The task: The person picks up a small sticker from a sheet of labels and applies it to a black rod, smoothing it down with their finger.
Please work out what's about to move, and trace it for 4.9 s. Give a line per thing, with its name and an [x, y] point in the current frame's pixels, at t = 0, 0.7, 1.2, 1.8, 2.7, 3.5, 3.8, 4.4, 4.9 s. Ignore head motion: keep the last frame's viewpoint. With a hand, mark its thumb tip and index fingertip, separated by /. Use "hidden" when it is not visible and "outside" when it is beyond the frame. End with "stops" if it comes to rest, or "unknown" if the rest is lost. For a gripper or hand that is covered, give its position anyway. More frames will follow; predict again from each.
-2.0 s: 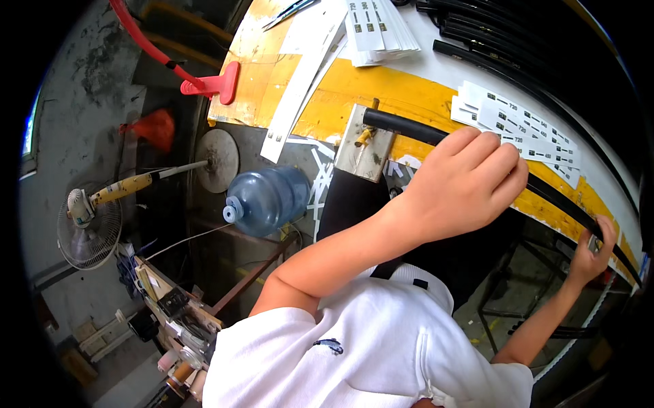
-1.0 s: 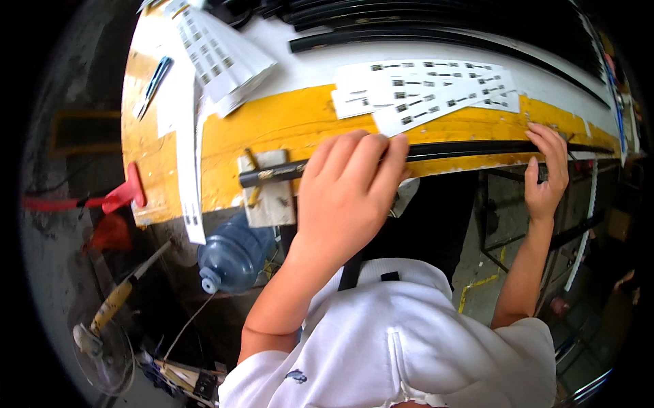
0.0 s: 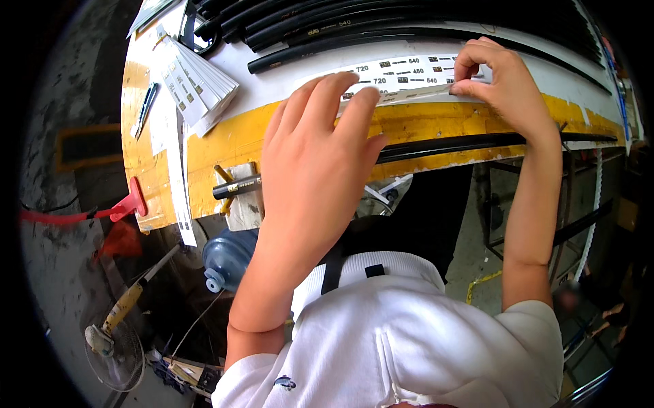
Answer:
white label sheet: [419, 94] [173, 134] [164, 137] stops
left hand: [374, 134]/[371, 95] [165, 189]/[165, 186] [358, 172]/[327, 115] [431, 179]/[393, 107] [434, 182]/[396, 106] [442, 188]/[397, 117] [442, 190]/[395, 121] [442, 189]/[395, 119] [438, 186]/[397, 118]
right hand: [454, 85]/[464, 79] [495, 97]/[483, 75] [446, 87]/[444, 72] [442, 102]/[443, 80] [447, 101]/[449, 88] [450, 101]/[449, 83] [448, 105]/[448, 84] [447, 102]/[452, 83] [447, 102]/[446, 93]

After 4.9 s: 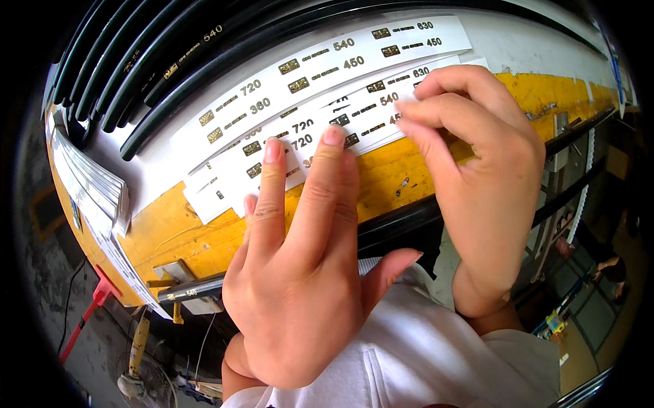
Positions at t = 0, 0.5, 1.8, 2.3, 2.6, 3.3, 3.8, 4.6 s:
long black rod: [409, 218] [409, 218] [409, 218] [343, 206] [328, 223] [302, 259] [272, 321] [272, 321]
small clear 540 sticker: [366, 109] [364, 110] [240, 383] [252, 379] [238, 377] [237, 372] [222, 390] [207, 394]
left hand: [406, 252]/[338, 161] [404, 254]/[338, 162] [180, 300]/[147, 295] [256, 266]/[251, 253] [258, 270]/[245, 270] [244, 268]/[230, 258] [246, 384]/[215, 331] [216, 356]/[211, 347]
right hand: [419, 118]/[417, 105] [420, 91]/[424, 81] [330, 328]/[318, 350] [353, 334]/[351, 354] [333, 335]/[330, 349] [326, 333]/[323, 344] [294, 357]/[293, 363] [269, 360]/[266, 363]

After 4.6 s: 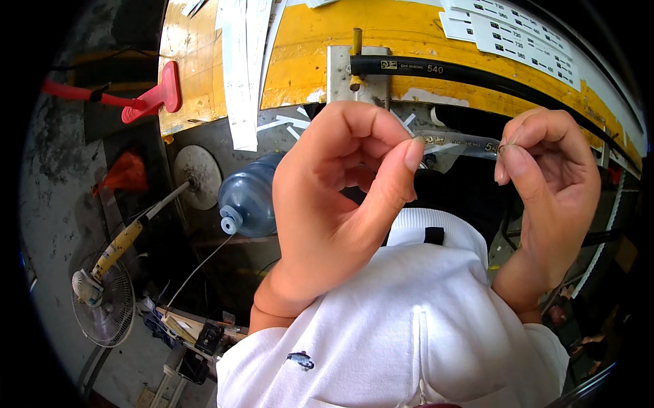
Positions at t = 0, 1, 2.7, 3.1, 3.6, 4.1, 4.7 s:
small clear 540 sticker: [460, 144] [432, 160] [408, 76] stops
left hand: [414, 145]/[400, 138] [383, 172]/[357, 157] [368, 81]/[351, 79] [374, 84]/[355, 84] [373, 83]/[352, 83] [373, 86]/[351, 87] [368, 84]/[353, 82]
right hand: [506, 148]/[518, 137] [448, 326]/[502, 137] [453, 87]/[459, 89] stops

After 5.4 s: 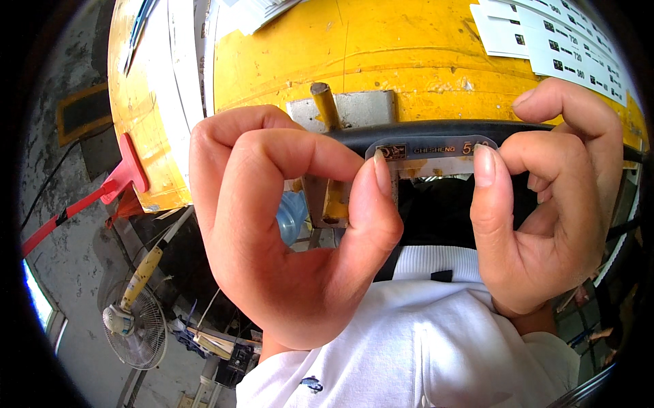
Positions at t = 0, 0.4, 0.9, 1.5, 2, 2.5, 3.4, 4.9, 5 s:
small clear 540 sticker: [431, 151] [431, 152] [436, 159] [428, 154] [431, 152] [428, 153] [428, 153] [418, 142] [424, 143]
right hand: [496, 155]/[506, 159] [498, 164]/[509, 166] [509, 170]/[520, 175] [494, 159]/[509, 160] [493, 160]/[507, 161] [491, 159]/[508, 165] [491, 161]/[508, 163] [471, 202]/[478, 128] [483, 199]/[506, 120]

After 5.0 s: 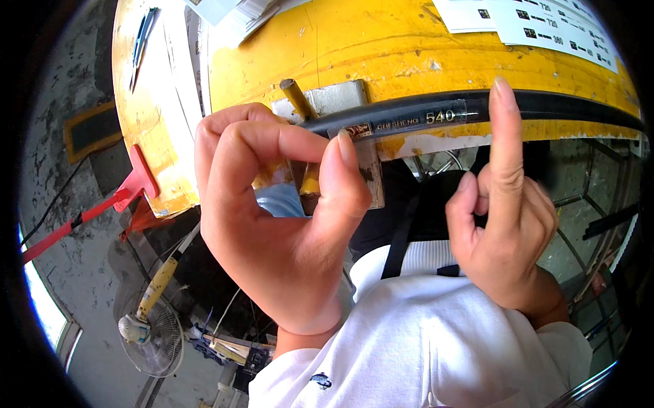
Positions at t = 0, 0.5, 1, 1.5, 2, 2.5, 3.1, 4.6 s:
long black rod: [567, 107] [562, 105] [559, 105] [563, 104] [629, 183] hidden hidden [620, 185]
small clear 540 sticker: [399, 123] [411, 115] [418, 113] [410, 113] [465, 299] [518, 352] [541, 371] [543, 373]
left hand: [328, 138]/[313, 156] [314, 139]/[298, 145] [303, 146]/[298, 130] [301, 140]/[298, 136] [288, 383]/[283, 338] [458, 367]/[484, 321] outside/[513, 380] outside/[501, 386]
right hand: [477, 180]/[481, 94] [489, 171]/[472, 108] [471, 168]/[439, 109] [488, 169]/[449, 102] [601, 188]/[623, 166] unknown

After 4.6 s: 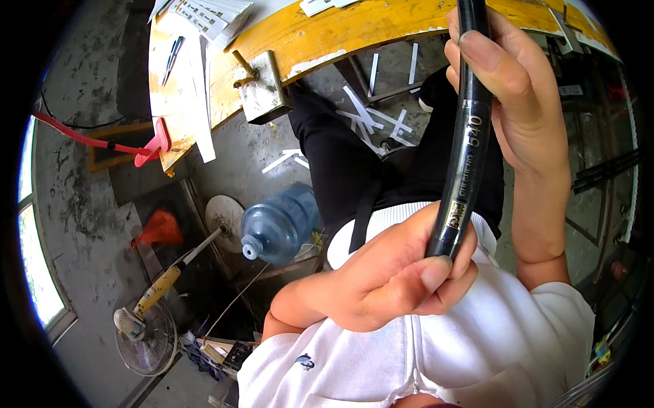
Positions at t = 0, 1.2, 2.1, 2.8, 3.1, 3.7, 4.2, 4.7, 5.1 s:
long black rod: [473, 26] [631, 154] hidden hidden hidden hidden hidden hidden hidden
long black rod: outside outside outside outside outside outside [458, 13] stops
left hand: [461, 268]/[452, 267] [514, 217]/[523, 200] unknown
right hand: [460, 39]/[438, 29] [600, 162]/[611, 163] [600, 118]/[599, 114] outside outside outside [506, 3]/outside [499, 3]/outside [478, 4]/outside

